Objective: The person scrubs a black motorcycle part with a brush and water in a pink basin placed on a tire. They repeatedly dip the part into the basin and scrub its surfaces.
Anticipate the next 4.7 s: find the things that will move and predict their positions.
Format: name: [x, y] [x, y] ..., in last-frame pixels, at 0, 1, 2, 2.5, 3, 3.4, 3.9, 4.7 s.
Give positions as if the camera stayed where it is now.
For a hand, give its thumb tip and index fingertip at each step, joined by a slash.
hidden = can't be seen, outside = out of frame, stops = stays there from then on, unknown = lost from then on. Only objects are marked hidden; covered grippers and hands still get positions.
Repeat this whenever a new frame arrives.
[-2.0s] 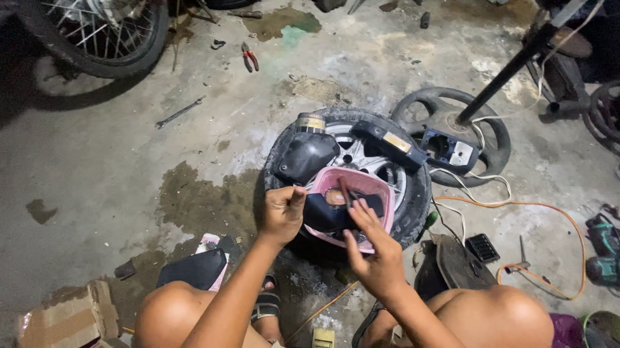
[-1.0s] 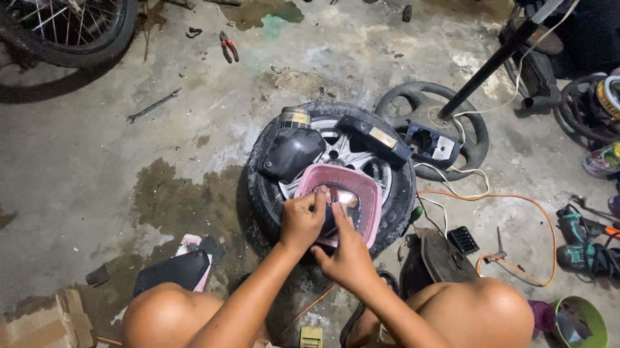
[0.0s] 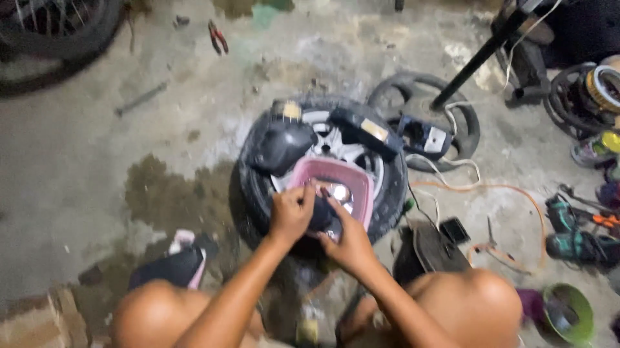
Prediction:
black plastic motorcycle part: [321, 215] [313, 209] [322, 219] [323, 217] [326, 218] [327, 220] [310, 214] [309, 207]
left hand: [312, 182]/[308, 208] [290, 177]/[297, 192] [321, 187]/[319, 201] [317, 188]/[318, 203] [321, 193]/[319, 207] [327, 191]/[324, 208] [311, 182]/[300, 195] [325, 194]/[315, 207]
right hand: [321, 237]/[330, 199] [343, 220]/[342, 199] [312, 238]/[327, 200] [314, 240]/[327, 196] [328, 245]/[331, 202] [330, 241]/[331, 203] [343, 230]/[338, 206] [333, 215]/[335, 215]

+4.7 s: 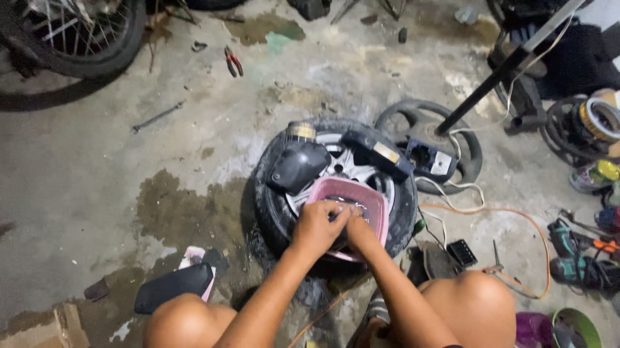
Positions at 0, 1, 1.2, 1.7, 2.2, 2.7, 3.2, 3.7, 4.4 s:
black plastic motorcycle part: [335, 220] [333, 225] [332, 226] [340, 226] [342, 227] [343, 228] [342, 225] [336, 227] [310, 233]
left hand: [352, 208]/[341, 220] [340, 235]/[334, 216] [340, 238]/[336, 212] [343, 239]/[347, 219] [346, 240]/[348, 217] [344, 239]/[350, 215] [344, 238]/[343, 204] [344, 240]/[337, 215] [294, 247]/[293, 236]
right hand: [347, 231]/[349, 230] [365, 228]/[359, 214] [349, 249]/[344, 224] [353, 256]/[352, 214] [357, 257]/[350, 213] [355, 255]/[348, 212] [353, 254]/[351, 216] [355, 262]/[352, 223] [374, 230]/[372, 217]

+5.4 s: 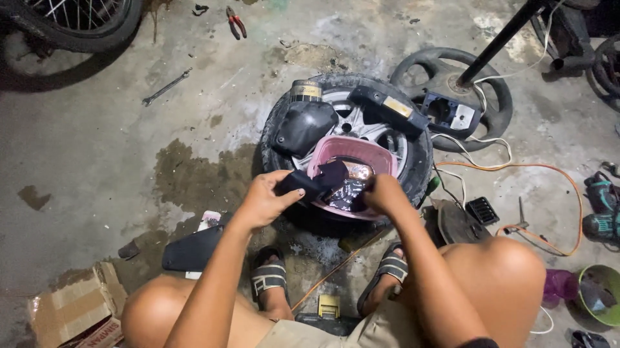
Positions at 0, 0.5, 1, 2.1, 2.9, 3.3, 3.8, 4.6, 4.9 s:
black plastic motorcycle part: [312, 183] [316, 188] [325, 192] [353, 187] [359, 185] [356, 181] [353, 180] [344, 178] [345, 180]
thin reddish-brown scrubber: hidden hidden [364, 180] [369, 172] [368, 174] [368, 170] [368, 165] hidden hidden
left hand: [304, 194]/[302, 180] [312, 201]/[312, 188] [312, 209]/[311, 198] [353, 169]/[350, 173] [362, 162]/[364, 176] [357, 163]/[357, 178] [358, 163]/[360, 174] [361, 160]/[352, 172] [363, 172]/[341, 188]
right hand: [364, 197]/[365, 193] [353, 191]/[361, 183] [366, 188]/[363, 183] [377, 195]/[370, 181] [373, 219]/[371, 175] [373, 209]/[369, 169] [370, 214]/[368, 174] [359, 191]/[356, 195] [352, 189]/[349, 185]

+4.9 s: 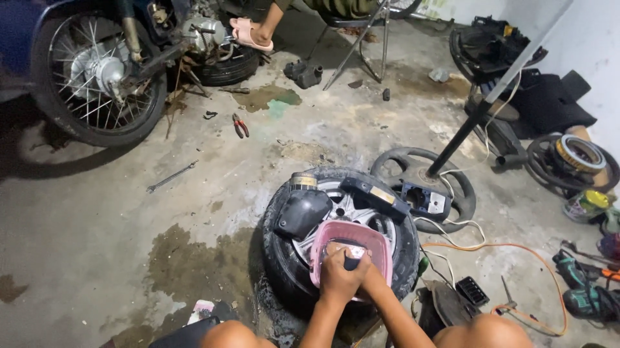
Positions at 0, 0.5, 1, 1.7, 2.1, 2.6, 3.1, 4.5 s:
thin reddish-brown scrubber: hidden hidden [362, 253] [359, 242] [357, 240] [362, 241] hidden [356, 252]
left hand: [365, 255]/[347, 270] [353, 246]/[341, 259] [357, 246]/[352, 260] [358, 244]/[353, 261] [355, 244]/[353, 256] [356, 246]/[353, 259] [351, 243]/[350, 254] [334, 251]/[338, 264]
right hand: [351, 273]/[347, 269] [362, 274]/[356, 272] [363, 262]/[357, 253] [366, 266]/[359, 243] [365, 267]/[358, 245] [370, 265]/[364, 246] [373, 253]/[367, 242] [359, 303]/[353, 259]

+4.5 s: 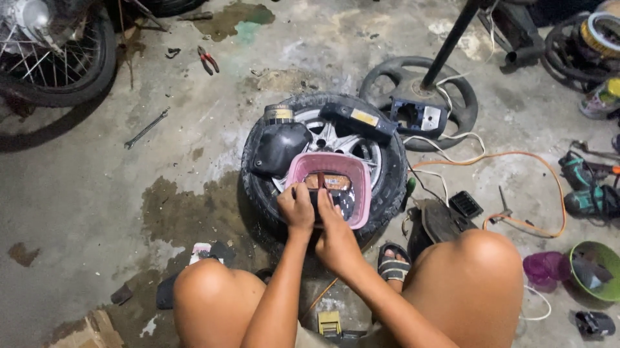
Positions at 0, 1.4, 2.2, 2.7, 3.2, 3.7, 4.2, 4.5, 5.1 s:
thin reddish-brown scrubber: [322, 185] [324, 186] [315, 186] [315, 186] [327, 183] [329, 185] [340, 189] [335, 195] [322, 194]
left hand: [302, 185]/[307, 199] [290, 183]/[291, 195] [300, 183]/[302, 195] [299, 187]/[306, 198] [306, 183]/[312, 193] [309, 188]/[317, 197] [295, 181]/[299, 193] [288, 177]/[290, 188] [296, 181]/[296, 189]
right hand: [328, 234]/[319, 192] [335, 201]/[336, 198] [324, 214]/[319, 205] [323, 216]/[316, 194] [328, 217]/[324, 194] [331, 217]/[326, 193] [350, 205]/[345, 190] [336, 203]/[337, 190] [324, 214]/[325, 196]

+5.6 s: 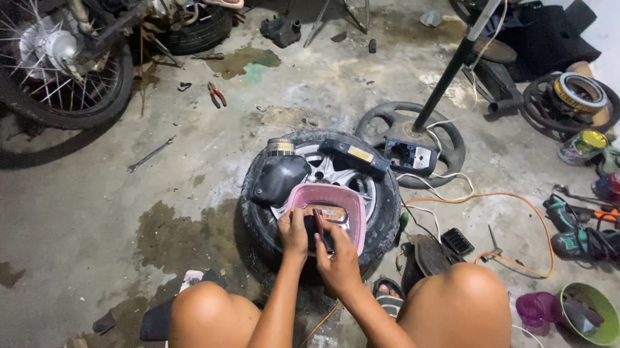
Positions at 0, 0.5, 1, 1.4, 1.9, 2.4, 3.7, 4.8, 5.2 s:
thin reddish-brown scrubber: [321, 223] [316, 211] [330, 214] [328, 217] [329, 213] [329, 216] hidden hidden hidden
left hand: [300, 212]/[309, 216] [301, 214]/[310, 221] [310, 215]/[315, 229] [309, 214]/[314, 230] [314, 208]/[318, 224] [308, 215]/[314, 227] [277, 215]/[283, 224] [320, 213]/[304, 216] [330, 212]/[313, 220]
right hand: [319, 238]/[320, 224] [316, 235]/[316, 212] [334, 250]/[330, 216] [331, 252]/[331, 215] [327, 251]/[327, 213] [333, 264]/[328, 218] [335, 232]/[332, 218] [318, 249]/[321, 245] [318, 226]/[315, 230]

